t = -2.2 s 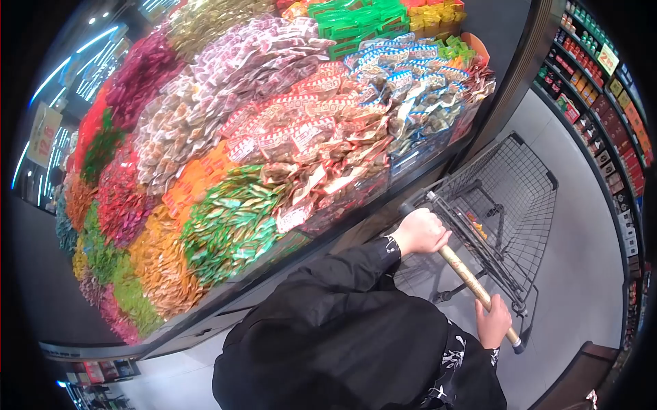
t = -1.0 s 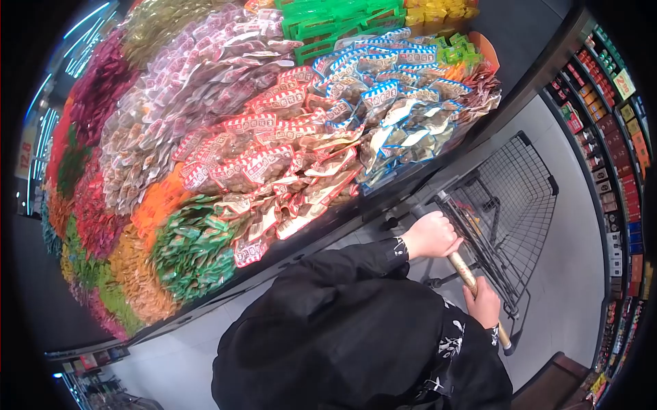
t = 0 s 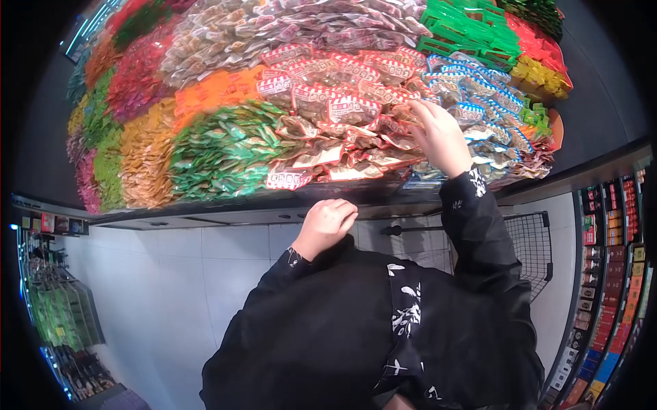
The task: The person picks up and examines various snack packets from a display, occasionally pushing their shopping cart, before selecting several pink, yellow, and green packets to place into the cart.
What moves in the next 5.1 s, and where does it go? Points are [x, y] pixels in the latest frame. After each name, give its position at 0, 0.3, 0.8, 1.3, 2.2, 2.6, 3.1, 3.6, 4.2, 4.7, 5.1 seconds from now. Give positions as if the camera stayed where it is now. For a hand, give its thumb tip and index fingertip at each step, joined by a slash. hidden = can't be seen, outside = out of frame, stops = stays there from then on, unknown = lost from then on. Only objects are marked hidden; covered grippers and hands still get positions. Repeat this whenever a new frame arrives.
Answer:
red-and-white striped peanut packet: [395, 105] [387, 100] [396, 140] [384, 169] [353, 153] [354, 175] [314, 163] [294, 152] [322, 139] hidden hidden
red-and-white striped peanut packet: hidden hidden hidden [384, 94] [368, 90] [358, 136] [322, 117] [297, 105] [324, 97] hidden hidden
red-and-white striped peanut packet: hidden hidden hidden hidden hidden hidden [321, 74] [347, 56] [372, 122] [336, 137] [289, 136]
left hand: [355, 216]/[354, 213] [344, 204]/[345, 201] [331, 144]/[343, 132] [352, 163]/[369, 149] [328, 147]/[331, 124] [333, 155]/[335, 135] [291, 146]/[296, 129] [268, 140]/[275, 124] [308, 123]/[313, 109] [296, 129]/[301, 116] [249, 135]/[254, 121]
right hand: [413, 129]/[413, 107] [401, 106]/[402, 101] [405, 104]/[399, 109] [399, 97]/[394, 101] [391, 81]/[391, 81] [369, 112]/[362, 125] [326, 75]/[332, 58] [363, 50]/[356, 51] [391, 97]/[382, 96] [386, 98]/[375, 96] [356, 104]/[359, 90]

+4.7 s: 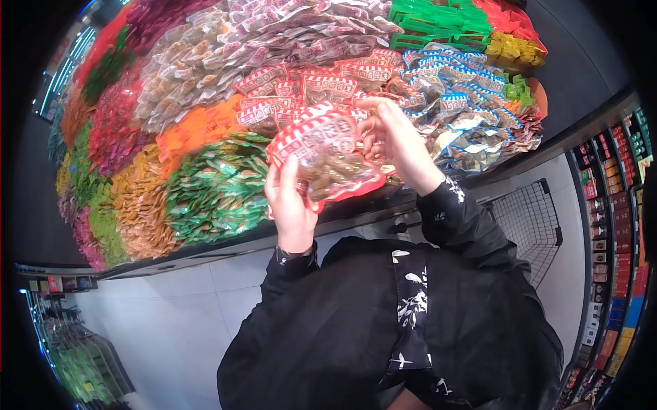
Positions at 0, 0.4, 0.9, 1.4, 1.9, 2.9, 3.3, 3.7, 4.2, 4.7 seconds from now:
wire shopping cart: [521, 223] [521, 223] [521, 223] [521, 223] [521, 223] [521, 223] [521, 223] [544, 243] [538, 243] [593, 229]
red-and-white striped peanut packet: [331, 159] [282, 167] [288, 158] [314, 128] [439, 144] [569, 260] hidden hidden hidden hidden
red-and-white striped peanut packet: hidden [335, 122] [350, 69] [364, 122] [464, 174] [579, 277] [546, 268] [514, 262] [506, 269] [555, 260]
left hand: [288, 159]/[290, 145] [241, 174]/[243, 158] [252, 164]/[253, 152] [303, 135]/[308, 121] [426, 151]/[433, 138] [570, 262]/[570, 264] [525, 259]/[524, 257] [510, 274]/[512, 272] [509, 274]/[510, 272] [523, 264]/[526, 261]
right hand: [374, 110]/[361, 110] [342, 119]/[342, 103] [367, 62]/[368, 64] [377, 93]/[381, 101] [467, 144]/[463, 150] [577, 266]/[576, 265] [547, 265]/[547, 267] [517, 264]/[517, 263] [513, 266]/[515, 265] [540, 284]/[539, 281]

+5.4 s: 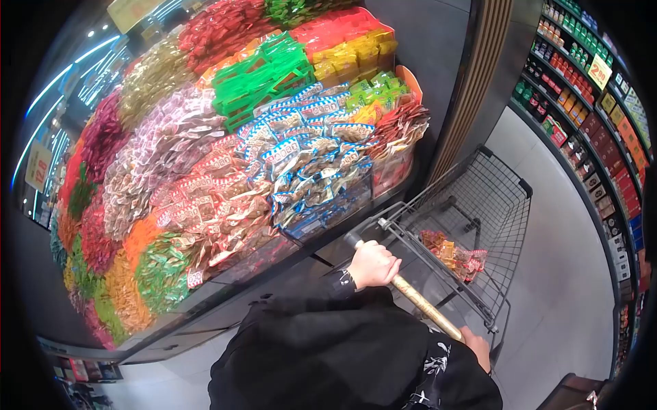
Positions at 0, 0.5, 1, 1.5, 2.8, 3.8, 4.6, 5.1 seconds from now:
wire shopping cart: [464, 231] [480, 199] [486, 160] [505, 144] [484, 47] stops
red-topped orange snack packet: hidden hidden hidden hidden [338, 27] [324, 32] [321, 40] [322, 45]
left hand: [397, 263]/[386, 268] [431, 236]/[419, 240] [455, 196]/[444, 201] [471, 183]/[460, 187] [416, 142]/[416, 139] [323, 50]/[313, 37] [326, 45]/[321, 40] [332, 51]/[323, 47]
right hand: [452, 340]/[460, 336] [450, 276]/[454, 268] [455, 216]/[457, 215] [471, 198]/[475, 201] [438, 108]/[433, 105] [337, 27]/[334, 24] [341, 32]/[337, 25] [347, 18]/[346, 14]

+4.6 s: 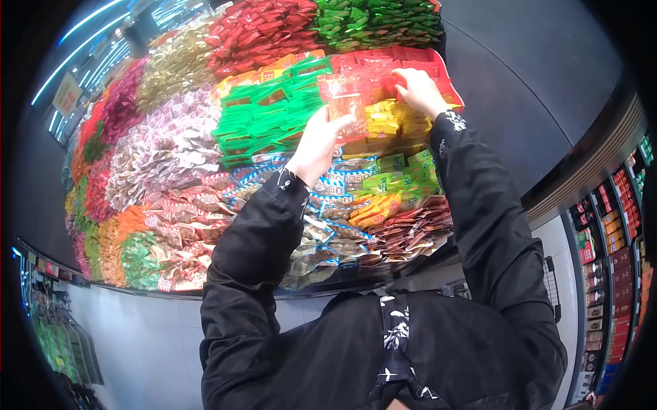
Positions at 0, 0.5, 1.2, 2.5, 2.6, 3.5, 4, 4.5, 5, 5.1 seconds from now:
red-topped orange snack packet: [344, 107] [343, 116] [352, 121] [323, 123] [321, 119] [343, 181] [362, 224] [456, 230] [565, 311] [572, 326]
red-topped orange snack packet: [385, 82] [361, 111] [367, 119] [338, 124] [337, 121] [362, 176] [375, 217] hidden hidden hidden
red-topped orange snack packet: hidden [410, 80] [390, 126] [355, 125] [354, 122] [380, 176] hidden hidden hidden hidden
red-topped orange snack packet: hidden hidden [432, 70] [413, 70] [413, 55] [400, 174] [402, 208] [468, 243] [539, 319] [547, 337]
left hand: [351, 115]/[351, 100] [356, 128]/[351, 112] [356, 133]/[366, 115] [346, 133]/[340, 116] [344, 131]/[338, 116] [379, 212]/[370, 177] [363, 231]/[365, 208] [453, 253]/[447, 227] [546, 324]/[545, 307] [553, 338]/[550, 323]
right hand: [395, 84]/[393, 72] [408, 68]/[409, 62] [382, 83]/[380, 78] [418, 61]/[415, 55] [422, 44]/[419, 37] [393, 149]/[406, 112] [417, 217]/[395, 196] [482, 258]/[475, 225] [544, 337]/[555, 309] [551, 353]/[562, 329]

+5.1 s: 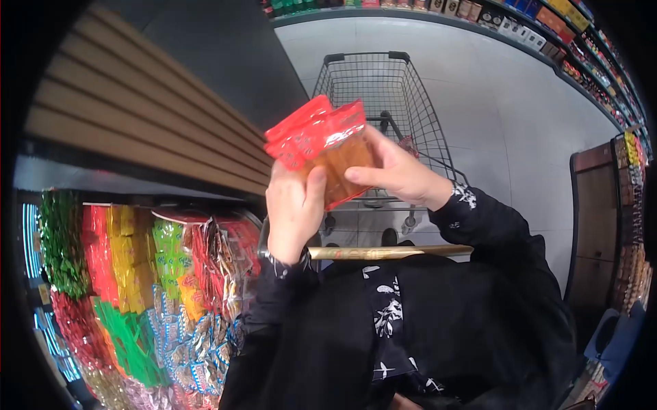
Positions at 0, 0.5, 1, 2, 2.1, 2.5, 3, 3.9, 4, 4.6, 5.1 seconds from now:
wire shopping cart: [380, 128] [384, 122] [364, 120] [325, 93] [312, 103] [329, 121] [356, 126] [345, 198] [343, 213] [356, 284] [371, 317]
red-topped orange snack packet: [337, 156] [384, 129] [349, 158] [325, 141] stops
left hand: [320, 165]/[313, 150] [339, 138]/[325, 147] [335, 160]/[335, 162] [306, 155]/[301, 155] [306, 191]/[298, 194] [312, 188]/[305, 204] [318, 173]/[308, 194] [319, 259]/[309, 270] [323, 276]/[313, 284] [342, 350]/[331, 350] [355, 377]/[345, 380]
right hand: [346, 176]/[329, 128] [383, 131]/[380, 121] [343, 159]/[346, 155] [384, 144]/[392, 150] [404, 172]/[407, 176] [400, 200]/[404, 193] [401, 185]/[409, 178] [399, 269]/[411, 261] [401, 283]/[414, 275] [410, 352]/[425, 343] [418, 371]/[434, 365]

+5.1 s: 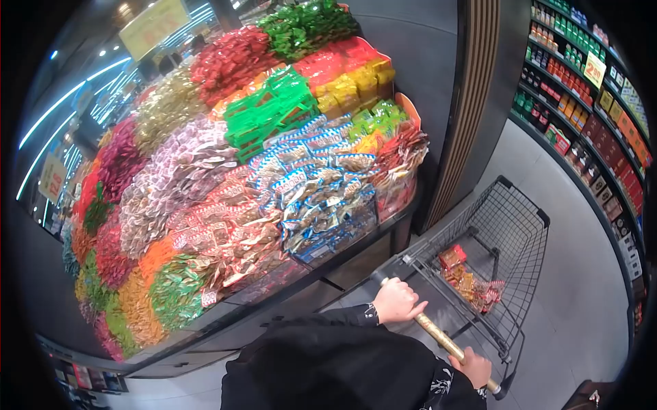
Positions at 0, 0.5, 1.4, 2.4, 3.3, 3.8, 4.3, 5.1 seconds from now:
wire shopping cart: [488, 256] [485, 245] [505, 145] stops
green-and-black snack packet: hidden hidden hidden [282, 45] [300, 75] [301, 79] [301, 83] [289, 85]
left hand: [424, 304]/[406, 304] [421, 276]/[419, 274] [250, 187]/[250, 182] [265, 62]/[270, 60] [301, 86]/[297, 72] [303, 96]/[294, 72] [300, 104]/[289, 76] [296, 90]/[271, 70]
right hand: [448, 358]/[466, 360] [435, 325]/[447, 305] [325, 71]/[325, 72] [283, 33]/[286, 33] [299, 64]/[294, 65] [300, 66]/[294, 66] [301, 71]/[295, 71] [289, 74]/[286, 74]

